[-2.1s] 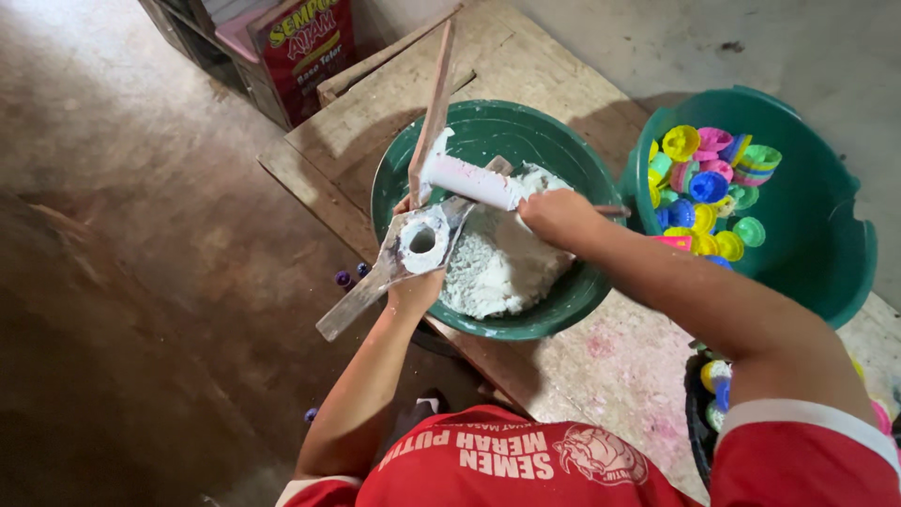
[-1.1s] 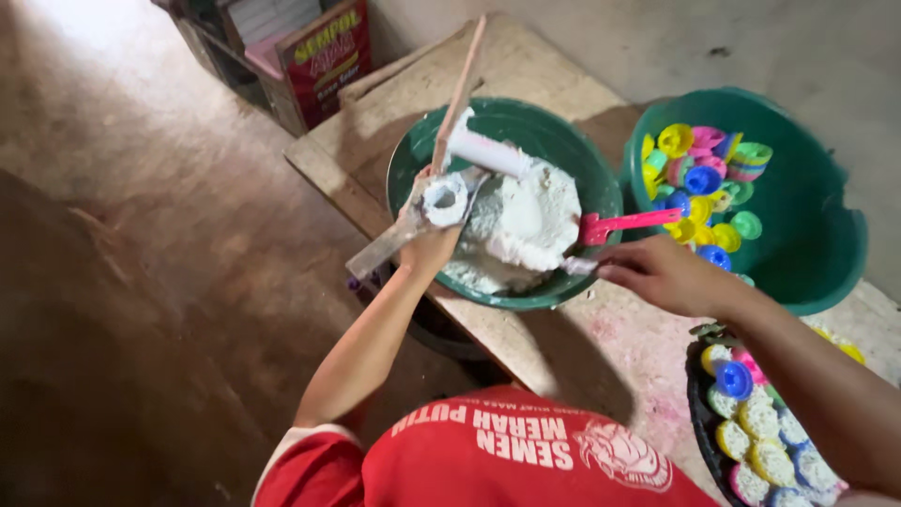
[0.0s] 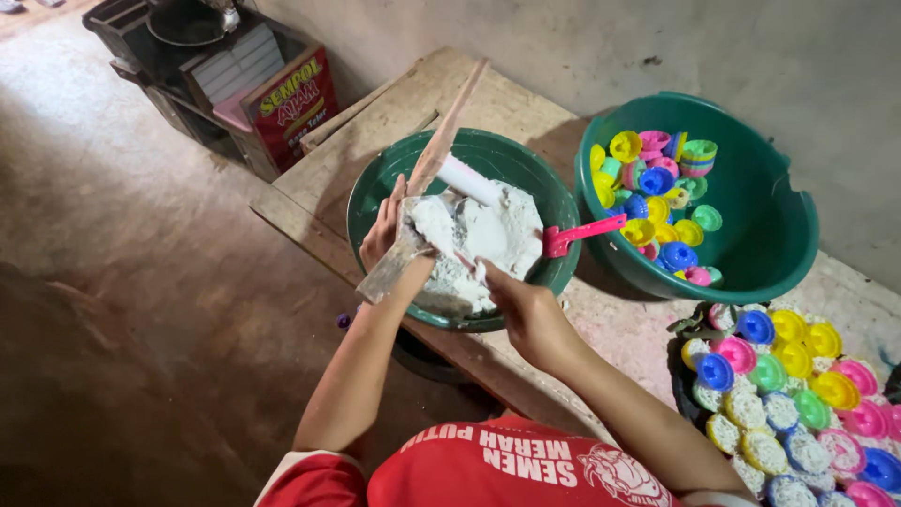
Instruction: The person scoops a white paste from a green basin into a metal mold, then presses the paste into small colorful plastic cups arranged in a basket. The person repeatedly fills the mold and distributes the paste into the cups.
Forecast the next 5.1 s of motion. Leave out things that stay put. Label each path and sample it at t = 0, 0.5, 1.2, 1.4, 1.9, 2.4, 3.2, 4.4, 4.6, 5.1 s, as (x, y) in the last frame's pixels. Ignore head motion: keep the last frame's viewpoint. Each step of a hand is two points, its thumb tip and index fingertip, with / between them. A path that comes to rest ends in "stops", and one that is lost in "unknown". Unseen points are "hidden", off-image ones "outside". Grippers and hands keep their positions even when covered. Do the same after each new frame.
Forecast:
wooden press mold with brass tube: (420, 232) (426, 227) (427, 252) (438, 255) (412, 234) (413, 215) (369, 205) outside outside outside
wooden press handle with white plunger: (436, 152) (438, 151) (464, 192) (485, 194) (423, 150) (415, 142) (385, 117) outside outside outside
wooden spatula: (476, 268) (485, 271) (589, 262) (563, 258) (472, 235) (468, 261) (496, 195) (493, 298) stops
left hand: (441, 228)/(418, 186) (442, 227)/(426, 189) (449, 265)/(437, 216) (453, 265)/(447, 219) (417, 218)/(398, 191) (419, 211)/(395, 177) (391, 229)/(393, 202) outside outside outside
right hand: (506, 298)/(487, 262) (514, 291)/(500, 263) (549, 277)/(544, 267) (494, 270)/(495, 261) (487, 259)/(474, 233) (480, 272)/(475, 253) (488, 205)/(475, 190) outside outside outside

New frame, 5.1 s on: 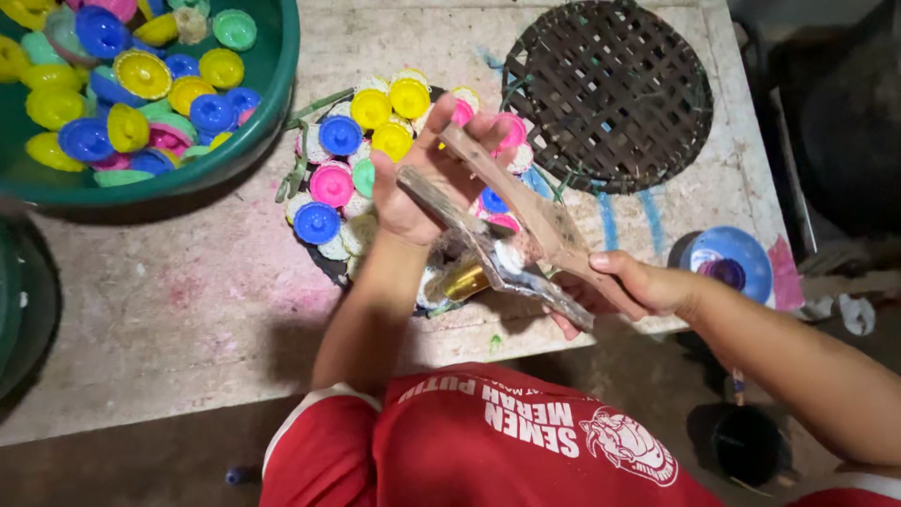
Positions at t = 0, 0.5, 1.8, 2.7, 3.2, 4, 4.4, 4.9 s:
wooden press mold with brass tube: (493, 259) (475, 189) (494, 169) (456, 210) (438, 171) (425, 154) (435, 146) (445, 144)
wooden press handle with white plunger: (549, 228) (507, 168) (531, 152) (496, 181) (461, 143) (445, 132) (458, 127) (469, 126)
left hand: (371, 158)/(444, 98) (392, 103)/(411, 95) (446, 94)/(479, 111) (336, 84)/(401, 80) (337, 91)/(356, 96) (332, 67)/(350, 76) (346, 62)/(363, 71) (361, 69)/(401, 81)
right hand: (592, 249)/(546, 296) (550, 188)/(553, 237) (571, 180)/(562, 227) (532, 184)/(507, 231) (496, 145)/(514, 197) (485, 135)/(507, 183) (497, 129)/(520, 182) (505, 136)/(515, 178)

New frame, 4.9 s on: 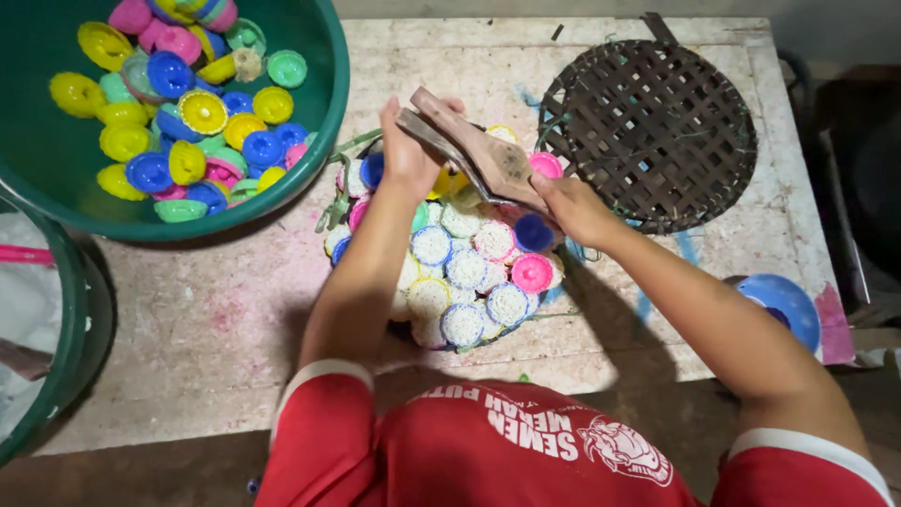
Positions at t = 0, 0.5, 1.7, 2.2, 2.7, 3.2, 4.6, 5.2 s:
wooden press mold with brass tube: (479, 180) (520, 152) outside outside outside outside outside outside
wooden press handle with white plunger: (503, 163) (551, 140) outside outside outside outside outside outside
wooden spatula: (21, 359) (21, 359) (21, 359) (21, 359) outside outside outside outside
left hand: (401, 110)/(439, 120) (442, 223)/(450, 170) outside outside outside outside outside outside
right hand: (539, 175)/(548, 215) (581, 167)/(578, 212) (322, 493)/(326, 438) outside outside outside outside outside

